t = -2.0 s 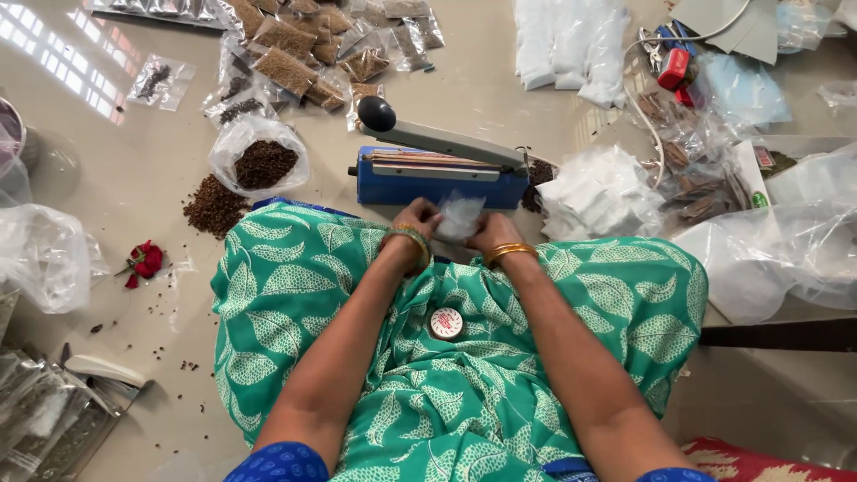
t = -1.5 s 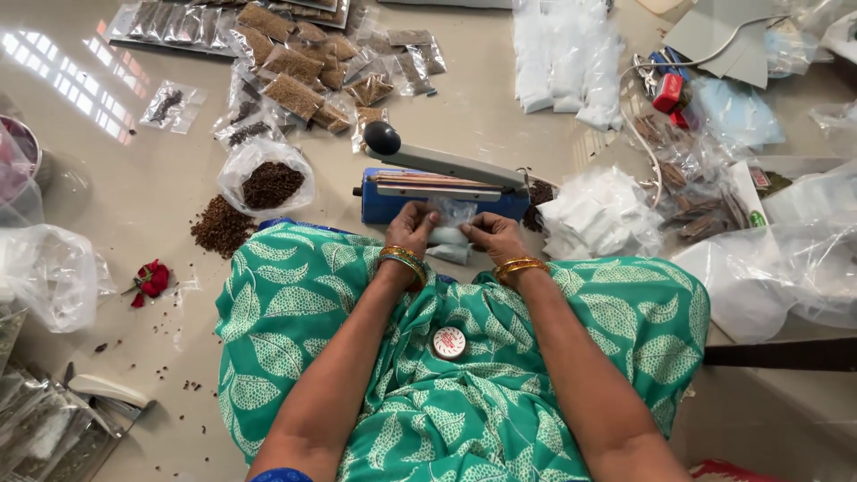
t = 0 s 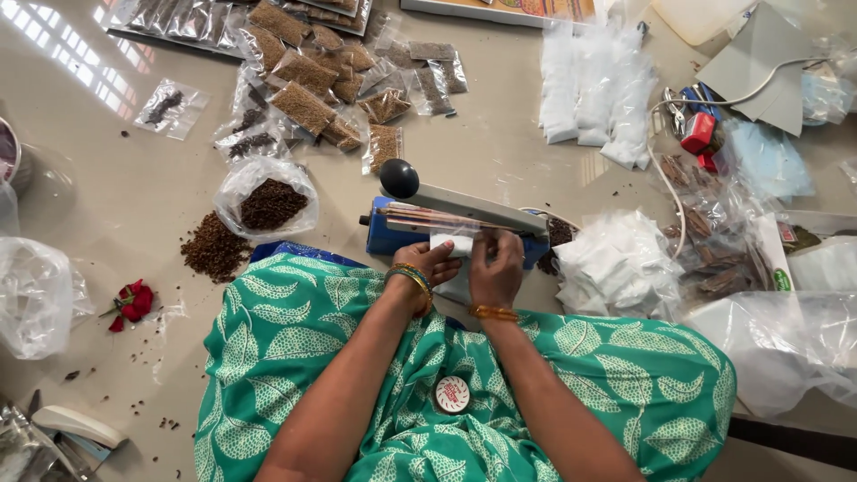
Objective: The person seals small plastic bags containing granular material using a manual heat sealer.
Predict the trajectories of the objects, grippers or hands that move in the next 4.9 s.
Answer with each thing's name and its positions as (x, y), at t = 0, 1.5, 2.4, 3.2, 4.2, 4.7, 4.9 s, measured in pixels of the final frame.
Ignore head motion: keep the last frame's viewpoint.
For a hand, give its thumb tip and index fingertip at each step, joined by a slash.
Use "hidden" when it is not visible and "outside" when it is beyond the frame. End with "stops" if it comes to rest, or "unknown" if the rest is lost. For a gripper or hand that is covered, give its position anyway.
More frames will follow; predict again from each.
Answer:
small clear bag of white granules: (453, 242) (455, 240) (450, 239) hidden (466, 262) (472, 270) (548, 256)
left hand: (449, 244)/(449, 247) (431, 225)/(444, 228) (431, 219)/(446, 247) (423, 213)/(444, 243) (464, 274)/(462, 270) (469, 277)/(468, 273) (466, 269)/(456, 264)
right hand: (478, 234)/(485, 237) (320, 178)/(343, 142) (445, 255)/(462, 224) (442, 252)/(439, 230) (476, 281)/(478, 286) (476, 280)/(477, 278) (551, 268)/(561, 264)

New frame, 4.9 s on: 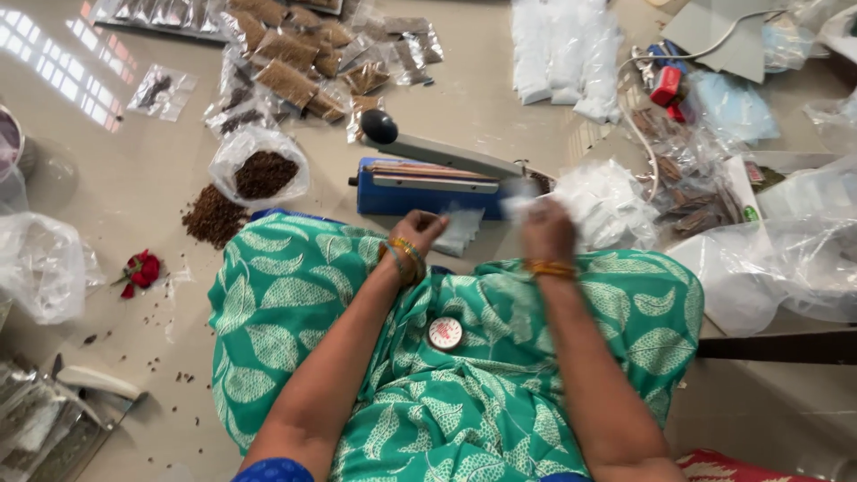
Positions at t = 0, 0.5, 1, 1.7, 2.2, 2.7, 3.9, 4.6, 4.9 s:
small clear bag of white granules: (461, 228) (450, 227) (444, 207) (435, 201) (439, 201) (425, 192) (449, 201) (432, 196) (420, 207)
left hand: (446, 222)/(438, 221) (433, 224)/(427, 220) (423, 194)/(420, 193) (421, 188)/(419, 199) (426, 189)/(430, 206) (431, 195)/(433, 204) (418, 196)/(426, 199) (430, 188)/(435, 201) (404, 189)/(424, 208)
right hand: (523, 212)/(532, 207) (456, 245)/(468, 238) (457, 208)/(458, 210) (450, 195)/(452, 201) (452, 189)/(456, 197) (412, 146)/(421, 138) (321, 129)/(334, 115) (443, 189)/(443, 195) (412, 214)/(420, 189)

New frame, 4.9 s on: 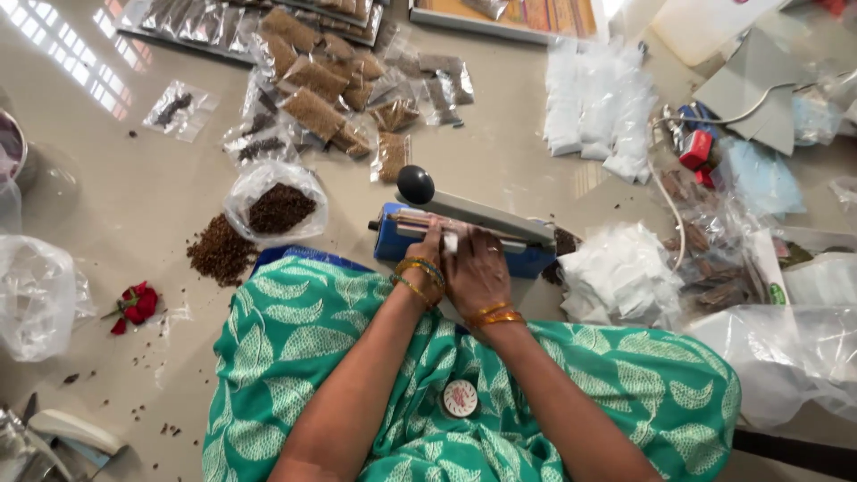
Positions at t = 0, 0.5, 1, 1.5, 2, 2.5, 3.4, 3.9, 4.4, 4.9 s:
small clear bag of white granules: (451, 240) (466, 237) (494, 255) (483, 260) (613, 259) hidden hidden hidden hidden hidden
small clear bag of white granules: hidden hidden hidden hidden (476, 267) (477, 264) (466, 254) (460, 246) (465, 242) (472, 248)
left hand: (433, 216)/(450, 237) (436, 216)/(453, 236) (473, 269)/(478, 261) (479, 279)/(477, 271) (452, 251)/(449, 251) (456, 266)/(452, 258) (450, 236)/(452, 239) (442, 224)/(438, 240) (449, 235)/(453, 241) (427, 229)/(440, 231)
right hand: (447, 251)/(458, 225) (493, 252)/(499, 242) (503, 266)/(495, 266) (488, 276)/(492, 281) (612, 259)/(624, 262) (481, 283)/(495, 275) (485, 244)/(483, 244) (478, 236)/(481, 245) (506, 224)/(506, 236) (324, 173)/(345, 135)

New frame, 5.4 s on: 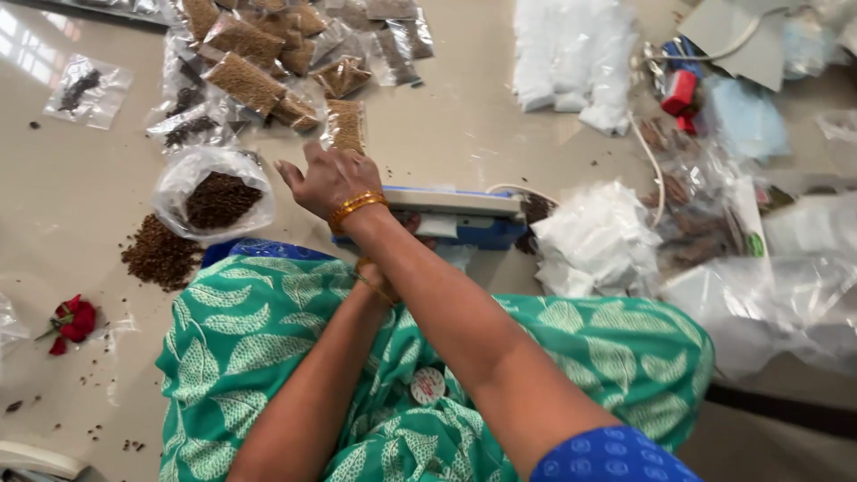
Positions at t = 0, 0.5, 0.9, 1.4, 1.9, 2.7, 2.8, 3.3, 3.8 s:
blue heat sealer with grey lever: (431, 214) (438, 230) stops
small clear bag of white granules: (438, 225) (435, 229) (433, 234) (446, 249) (459, 264) (451, 271) (449, 272) (542, 261) hidden
left hand: (390, 221)/(409, 215) (417, 220)/(427, 223) (418, 217)/(425, 233) (402, 216)/(418, 232) (444, 265)/(447, 264) (448, 284)/(446, 275) (448, 282)/(446, 274) (445, 270)/(440, 268) (440, 269)/(431, 258)
right hand: (277, 164)/(310, 163) (405, 165)/(396, 139) (433, 252)/(448, 226) (422, 257)/(422, 230) (480, 269)/(469, 272) (460, 282)/(459, 283) (457, 283)/(456, 283) (551, 266)/(555, 258) (467, 281)/(479, 270)

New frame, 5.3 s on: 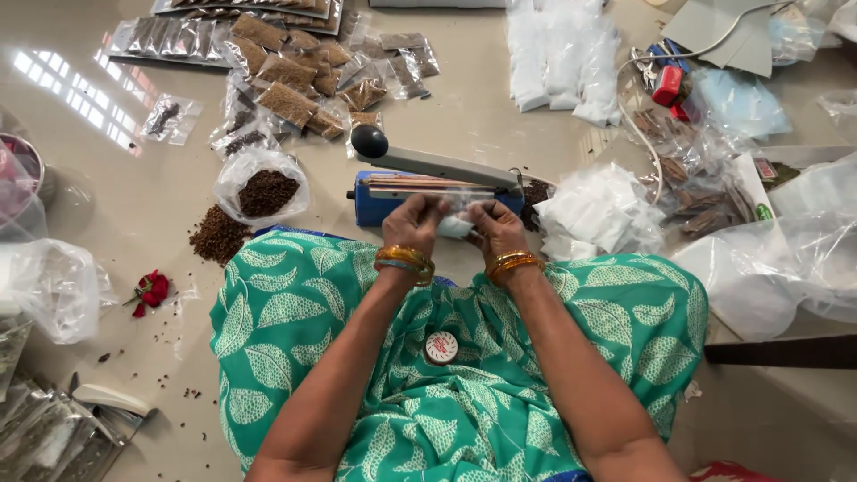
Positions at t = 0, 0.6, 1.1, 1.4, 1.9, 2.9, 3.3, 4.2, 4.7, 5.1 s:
small clear bag of white granules: (457, 217) (433, 218) (444, 220) (445, 222) (443, 220) (449, 214) (450, 210) (450, 202) (432, 203) (432, 206)
left hand: (440, 200)/(440, 197) (409, 197)/(414, 202) (427, 207)/(429, 204) (434, 208)/(436, 212) (430, 200)/(422, 214) (440, 212)/(442, 218) (433, 209)/(440, 211) (445, 215)/(446, 203) (429, 203)/(437, 211) (427, 202)/(437, 214)
right hand: (476, 205)/(474, 208) (450, 238)/(450, 218) (459, 217)/(458, 214) (459, 211)/(461, 213) (457, 206)/(465, 209) (489, 200)/(483, 210) (349, 152)/(368, 125) (310, 136)/(338, 139) (423, 126)/(417, 99) (434, 209)/(441, 195)

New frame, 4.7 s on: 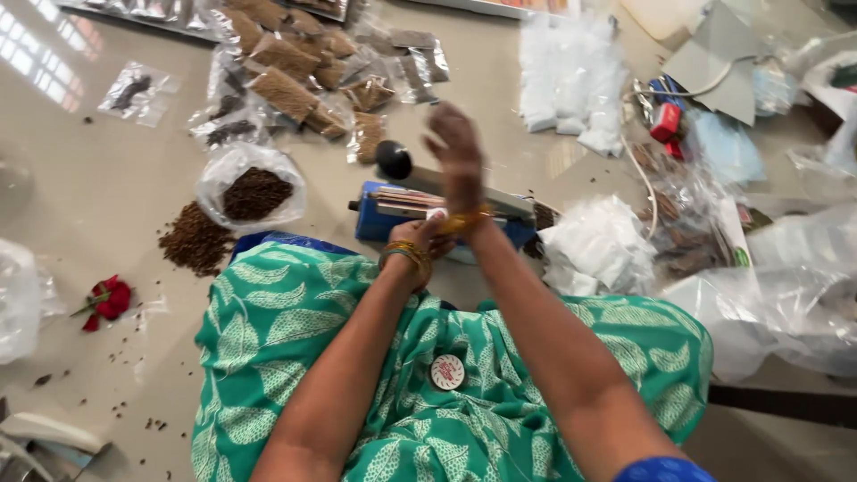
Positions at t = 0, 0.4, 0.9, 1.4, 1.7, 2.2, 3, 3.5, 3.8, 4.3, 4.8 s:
small clear bag of white granules: (437, 214) (445, 222) (444, 224) (453, 261) (455, 250) (460, 256) hidden hidden hidden hidden hidden
left hand: (432, 214)/(439, 222) (433, 214)/(441, 226) (430, 221)/(438, 230) (438, 250)/(446, 265) (450, 261)/(446, 257) (457, 267)/(453, 259) (440, 252)/(435, 237) (453, 259)/(440, 236) (446, 244)/(453, 239) (437, 233)/(450, 236) (454, 256)/(461, 239)
right hand: (449, 141)/(444, 111) (452, 228)/(459, 214) (470, 231)/(470, 223) (470, 258)/(466, 265) (462, 268)/(463, 267) (461, 265)/(461, 260) (488, 262)/(492, 241) (474, 251)/(475, 246) (479, 239)/(474, 241) (480, 254)/(485, 236) (502, 230)/(507, 223)

